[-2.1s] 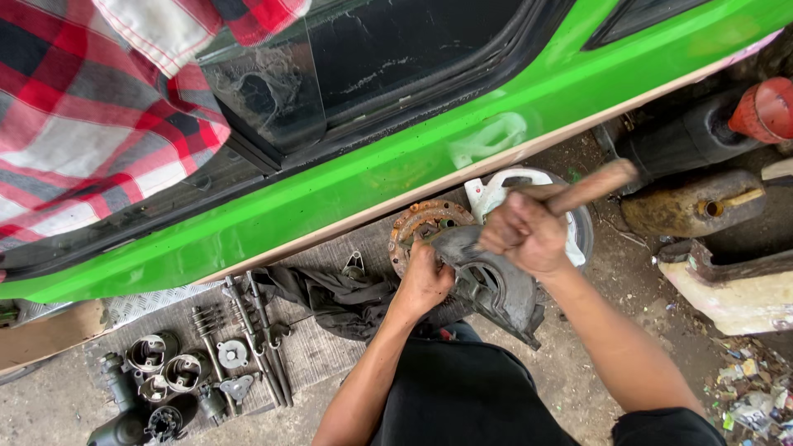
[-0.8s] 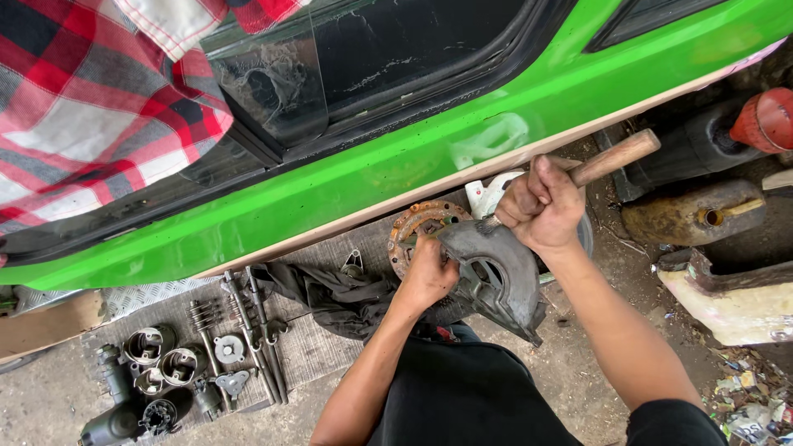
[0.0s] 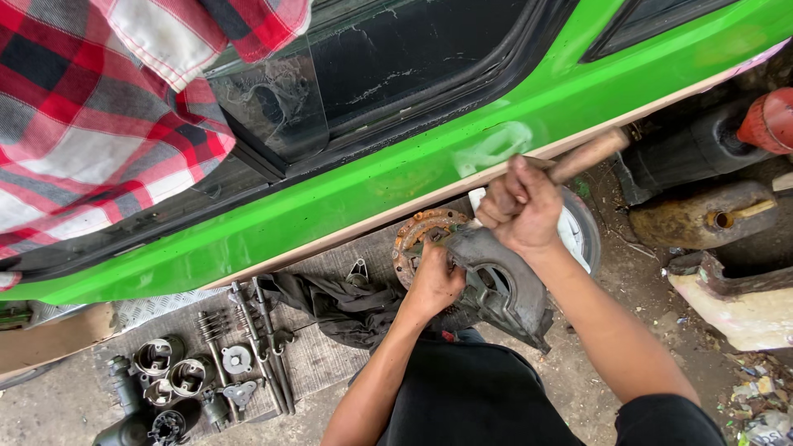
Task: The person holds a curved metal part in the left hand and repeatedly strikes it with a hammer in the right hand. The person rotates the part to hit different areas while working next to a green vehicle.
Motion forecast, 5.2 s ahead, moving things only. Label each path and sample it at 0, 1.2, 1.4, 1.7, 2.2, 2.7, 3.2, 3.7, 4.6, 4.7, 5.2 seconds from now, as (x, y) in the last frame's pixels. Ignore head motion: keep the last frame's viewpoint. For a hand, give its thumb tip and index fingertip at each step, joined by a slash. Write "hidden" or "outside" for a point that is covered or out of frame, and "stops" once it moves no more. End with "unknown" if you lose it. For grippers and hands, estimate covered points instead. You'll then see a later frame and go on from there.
curved grey metal housing: (506, 280) (504, 281) (504, 286) (506, 280) (506, 285) (506, 289) (506, 284) (509, 287) (499, 274) (500, 275) (481, 289)
wooden-handled scraper tool: (553, 177) (547, 193) (533, 198) (565, 188) (550, 190) (541, 189) (558, 193) (544, 188) (589, 203) (610, 207) (589, 254)
left hand: (455, 271)/(460, 263) (457, 263)/(468, 249) (459, 266)/(460, 261) (458, 264)/(472, 241) (456, 261)/(467, 238) (460, 265)/(470, 251) (463, 259)/(460, 234) (463, 261)/(461, 251) (450, 265)/(451, 256) (449, 262)/(451, 247) (447, 263)/(468, 254)
right hand: (522, 161)/(528, 201) (509, 173)/(522, 210) (496, 191)/(506, 224) (551, 165)/(545, 205) (520, 170)/(525, 209) (513, 175)/(515, 213) (537, 165)/(535, 207) (520, 174)/(521, 212) (561, 187)/(564, 222) (588, 183)/(588, 221) (614, 222)/(591, 256)

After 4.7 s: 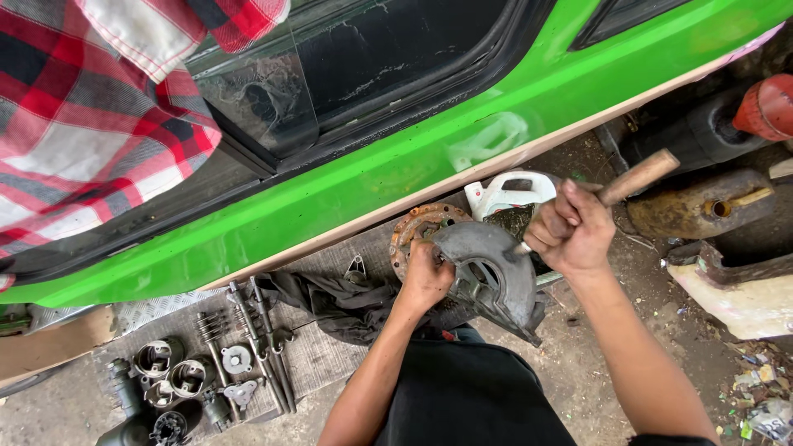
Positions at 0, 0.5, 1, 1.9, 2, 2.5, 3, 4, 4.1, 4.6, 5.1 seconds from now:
curved grey metal housing: (496, 273) (476, 286) (459, 288) (473, 280) (475, 278) (452, 285) (460, 301) (454, 291) (454, 289) (451, 289) (458, 292)
wooden-handled scraper tool: (597, 201) (580, 248) (572, 276) (560, 282) (540, 279) (572, 272) (566, 282) (548, 302) (563, 273) (554, 290) (563, 290)
left hand: (445, 261)/(446, 246) (443, 262)/(463, 252) (455, 256)/(460, 217) (442, 286)/(435, 289) (443, 285)/(439, 292) (420, 284)/(412, 290) (411, 279)/(407, 279) (415, 276)/(412, 281) (415, 275)/(412, 283) (416, 272)/(407, 273) (418, 277)/(413, 281)
right hand: (574, 178)/(577, 216) (603, 216)/(582, 250) (598, 255)/(565, 272) (539, 289)/(533, 284) (530, 296)/(523, 284) (568, 318)/(529, 258) (547, 295)/(525, 285) (565, 287)/(552, 300) (561, 278)/(551, 289) (565, 275)/(552, 287) (559, 291)/(550, 296)

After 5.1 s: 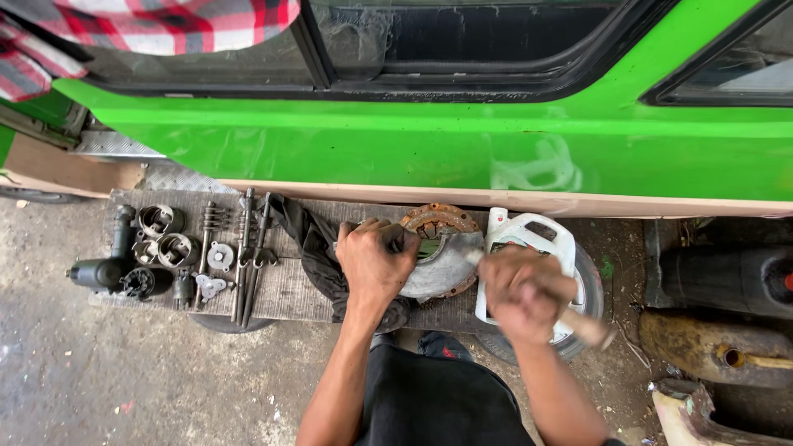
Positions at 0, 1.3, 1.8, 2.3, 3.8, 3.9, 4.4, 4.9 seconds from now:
wooden-handled scraper tool: (535, 295) (530, 300) (540, 284) (548, 261) (548, 264) (542, 276) (540, 256) (541, 283)
left hand: (411, 235)/(404, 237) (413, 233)/(405, 244) (410, 235)/(404, 242) (411, 235)/(404, 244) (412, 234)/(402, 244) (413, 233)/(404, 239) (410, 231)/(404, 242) (407, 218)/(405, 232)
right hand: (531, 289)/(520, 300) (544, 287)/(530, 300) (545, 276)/(535, 288) (545, 269)/(535, 281) (542, 262)/(533, 274) (543, 268)/(535, 279) (536, 255)/(529, 266) (545, 268)/(534, 278)

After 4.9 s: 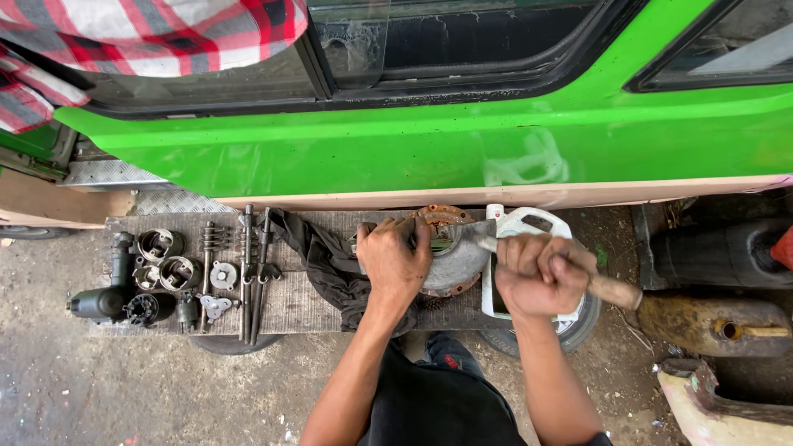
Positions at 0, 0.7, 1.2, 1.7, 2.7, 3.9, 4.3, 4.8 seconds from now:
curved grey metal housing: (451, 263) (443, 252) (451, 251) (451, 259) (443, 253) (430, 250) (438, 248) (436, 245)
wooden-handled scraper tool: (555, 269) (530, 289) (550, 274) (556, 247) (555, 233) (508, 241) (501, 226) (518, 245)
left hand: (418, 219)/(417, 233) (409, 208)/(411, 226) (409, 205)/(407, 236) (404, 215)/(407, 219) (406, 221)/(409, 209) (404, 213)/(404, 197) (406, 209)/(403, 192) (406, 207)/(402, 189)
right hand: (558, 254)/(547, 265) (537, 280)/(526, 293) (544, 276)/(534, 284) (543, 231)/(528, 232) (535, 208)/(535, 234) (482, 221)/(487, 211) (467, 210)/(478, 213) (489, 220)/(485, 224)

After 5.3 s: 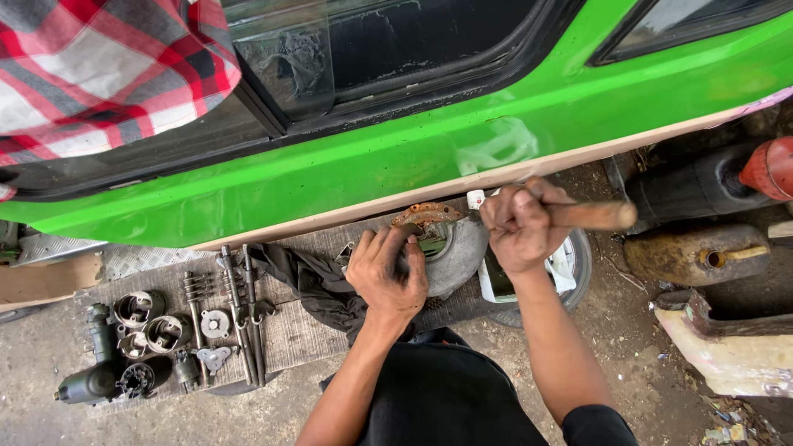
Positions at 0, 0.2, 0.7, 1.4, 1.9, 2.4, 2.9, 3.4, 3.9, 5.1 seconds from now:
curved grey metal housing: (451, 258) (449, 261) (452, 257) (450, 253) (449, 249) (454, 243) (450, 244) (452, 241) (452, 241) (446, 237)
wooden-handled scraper tool: (553, 216) (548, 204) (567, 201) (580, 207) (574, 228) (579, 250) (567, 213) (565, 258) (558, 216) (542, 185)
left hand: (411, 240)/(411, 232) (416, 243)/(413, 240) (417, 234)/(410, 246) (414, 237)/(409, 250) (439, 245)/(428, 245) (435, 241)/(429, 236) (433, 244)/(426, 246) (434, 242)/(427, 245) (437, 239)/(432, 241) (431, 233)/(423, 238)
right hand: (520, 207)/(522, 228) (523, 179)/(528, 204) (552, 192)/(546, 215) (567, 198)/(561, 219) (557, 210)/(551, 228) (552, 211)/(547, 230) (547, 216)/(548, 236) (532, 218)/(529, 237) (523, 206)/(528, 232) (524, 180)/(525, 209)

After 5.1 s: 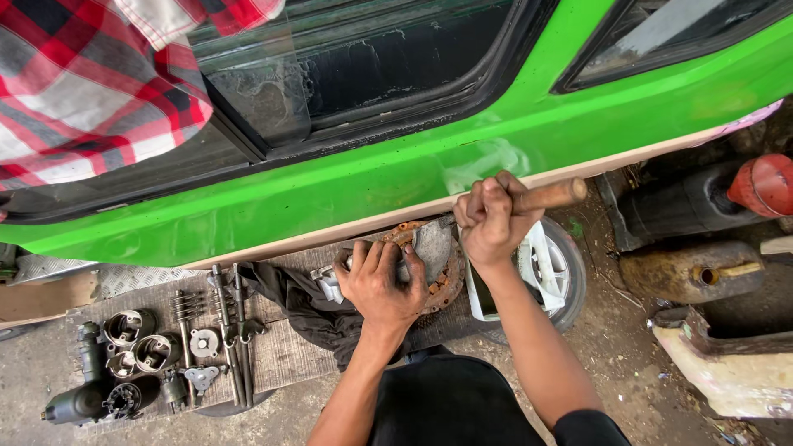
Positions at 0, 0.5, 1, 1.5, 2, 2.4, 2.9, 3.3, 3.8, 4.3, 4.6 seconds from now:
wooden-handled scraper tool: (513, 203) (497, 205) (553, 203) (535, 208) (532, 184) (526, 204) (491, 202) (512, 201) (538, 243) (494, 285) (510, 313)
left hand: (406, 250)/(400, 255) (408, 249)/(401, 249) (410, 251)/(401, 247) (410, 254)/(404, 255) (410, 255)/(404, 254) (412, 254)/(404, 255) (412, 254)/(404, 255) (409, 255)/(402, 241) (407, 307)/(408, 248) (421, 287)/(372, 227) (419, 286)/(374, 234)
right hand: (495, 199)/(498, 226) (480, 184)/(482, 205) (540, 181)/(515, 191) (533, 182)/(517, 212) (512, 154)/(509, 179) (502, 169)/(502, 208) (473, 171)/(477, 207) (488, 169)/(484, 205) (539, 217)/(520, 239) (494, 280)/(462, 275) (484, 287)/(470, 291)

